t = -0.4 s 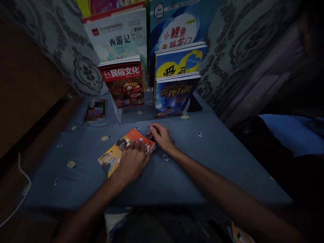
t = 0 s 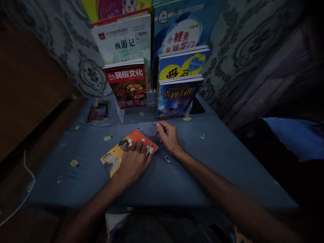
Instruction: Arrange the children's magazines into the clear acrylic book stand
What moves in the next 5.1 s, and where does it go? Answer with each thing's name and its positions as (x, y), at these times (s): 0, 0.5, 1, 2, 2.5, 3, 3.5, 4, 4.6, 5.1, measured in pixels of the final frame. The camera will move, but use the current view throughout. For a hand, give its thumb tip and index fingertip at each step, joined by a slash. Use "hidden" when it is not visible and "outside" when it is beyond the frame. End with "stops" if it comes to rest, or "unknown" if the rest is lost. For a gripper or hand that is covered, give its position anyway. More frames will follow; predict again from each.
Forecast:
orange illustrated Chinese story book: (129, 155) (128, 158) (130, 150) (131, 152) (133, 163) (129, 184) (131, 186) (138, 181) (137, 173) (135, 154)
left hand: (149, 154)/(147, 145) (116, 190)/(127, 164) (136, 170)/(138, 159) (119, 142)/(118, 143) (105, 151)/(117, 143) (88, 177)/(117, 166) (89, 184)/(116, 173) (104, 177)/(114, 174) (102, 169)/(115, 161) (109, 150)/(116, 159)
right hand: (156, 123)/(152, 128) (146, 139)/(144, 141) (134, 154)/(129, 149) (139, 151)/(140, 137) (150, 141)/(143, 139) (152, 170)/(145, 163) (155, 180)/(147, 170) (158, 188)/(151, 181) (159, 174)/(145, 161) (153, 158)/(148, 159)

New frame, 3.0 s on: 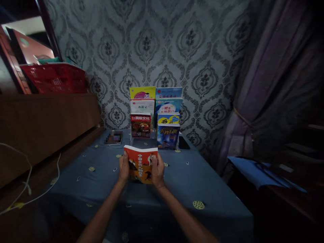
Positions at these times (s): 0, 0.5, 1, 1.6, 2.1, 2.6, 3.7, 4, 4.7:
orange illustrated Chinese story book: (141, 165) (142, 167) (144, 170) (144, 164) (144, 156) (142, 148) (144, 128) (143, 132) (142, 134)
left hand: (127, 151)/(133, 159) (125, 156)/(131, 164) (126, 163)/(129, 168) (128, 156)/(130, 159) (130, 150)/(130, 161) (134, 140)/(134, 149) (136, 124)/(138, 125) (135, 127)/(136, 130) (133, 131)/(133, 130)
right hand: (153, 155)/(149, 158) (154, 160)/(150, 162) (155, 172)/(152, 172) (156, 167)/(149, 159) (154, 159)/(150, 161) (150, 147)/(150, 151) (151, 130)/(150, 129) (150, 133)/(148, 132) (150, 138)/(150, 132)

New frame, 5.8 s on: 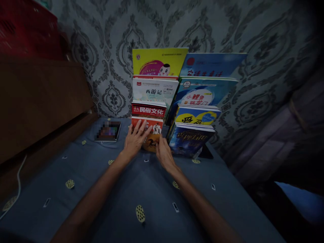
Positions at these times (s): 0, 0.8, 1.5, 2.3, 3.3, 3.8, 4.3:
left hand: (142, 136)/(151, 127) (138, 135)/(142, 124) (133, 131)/(136, 120) (132, 130)/(136, 121) (116, 137)/(111, 131) (115, 137)/(112, 137) (109, 132)/(108, 134)
right hand: (155, 143)/(158, 131) (153, 142)/(148, 132) (152, 142)/(147, 139) (155, 141)/(148, 138) (155, 142)/(147, 141) (154, 144)/(146, 144) (146, 179)/(137, 181)

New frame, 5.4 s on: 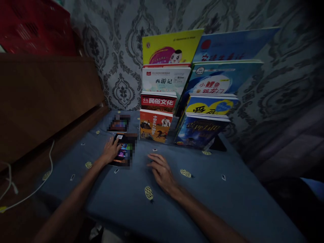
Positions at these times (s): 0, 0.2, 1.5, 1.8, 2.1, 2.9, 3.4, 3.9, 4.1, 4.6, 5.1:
black and orange animal magazine with lion cover: (122, 150) (124, 156) (150, 180) (150, 181) (150, 180) (148, 173) (152, 171) (150, 169) stops
left hand: (119, 145)/(118, 138) (120, 151)/(119, 143) (141, 170)/(144, 163) (141, 169)/(144, 162) (142, 162)/(145, 156) (147, 157)/(150, 151) (156, 159)/(163, 155) (158, 164)/(168, 160) (158, 164)/(169, 161) (154, 175)/(167, 174) (146, 192)/(161, 193)
right hand: (154, 166)/(145, 167) (154, 167)/(145, 167) (151, 167)/(147, 156) (161, 168)/(158, 156) (164, 167)/(158, 156) (171, 164)/(163, 155) (174, 163)/(166, 153) (176, 160)/(171, 148) (176, 160)/(170, 149) (173, 162)/(167, 153) (173, 163)/(167, 153)

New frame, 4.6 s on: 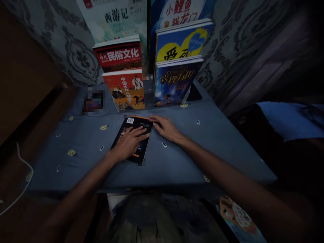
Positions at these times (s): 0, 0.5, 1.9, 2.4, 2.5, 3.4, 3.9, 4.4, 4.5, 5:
black and orange animal magazine with lion cover: (132, 138) (132, 138) (125, 142) (129, 141) (130, 141) (130, 141) (134, 139) (133, 140) (133, 141) (134, 143)
left hand: (138, 140)/(149, 136) (133, 156)/(146, 152) (121, 168)/(132, 165) (111, 138)/(121, 132) (111, 139)/(121, 132) (119, 143)/(124, 135) (146, 150)/(136, 133) (141, 154)/(139, 139) (140, 156)/(139, 142) (140, 159)/(139, 147)
right hand: (153, 123)/(147, 117) (153, 124)/(147, 117) (116, 150)/(105, 149) (119, 158)/(106, 165) (121, 160)/(107, 167) (151, 176)/(136, 174) (132, 192)/(117, 189) (154, 150)/(144, 143) (148, 151)/(140, 142) (144, 130)/(136, 127)

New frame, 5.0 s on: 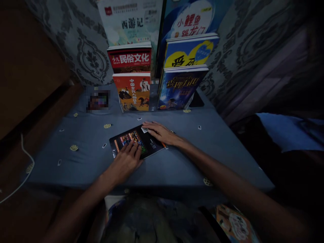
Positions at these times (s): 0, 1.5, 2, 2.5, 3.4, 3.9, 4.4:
black and orange animal magazine with lion cover: (137, 143) (132, 189) (132, 147) (137, 147) (138, 145) stops
left hand: (142, 159)/(141, 148) (116, 176)/(120, 167) (114, 137)/(118, 130) (124, 134)/(128, 126) (125, 134)/(131, 126) (129, 131)/(139, 125) (143, 144)/(157, 140)
right hand: (147, 131)/(140, 128) (151, 185)/(133, 181) (141, 143)/(135, 142) (145, 136)/(138, 129) (152, 130)/(143, 124) (156, 124)/(149, 119) (154, 128)/(149, 119)

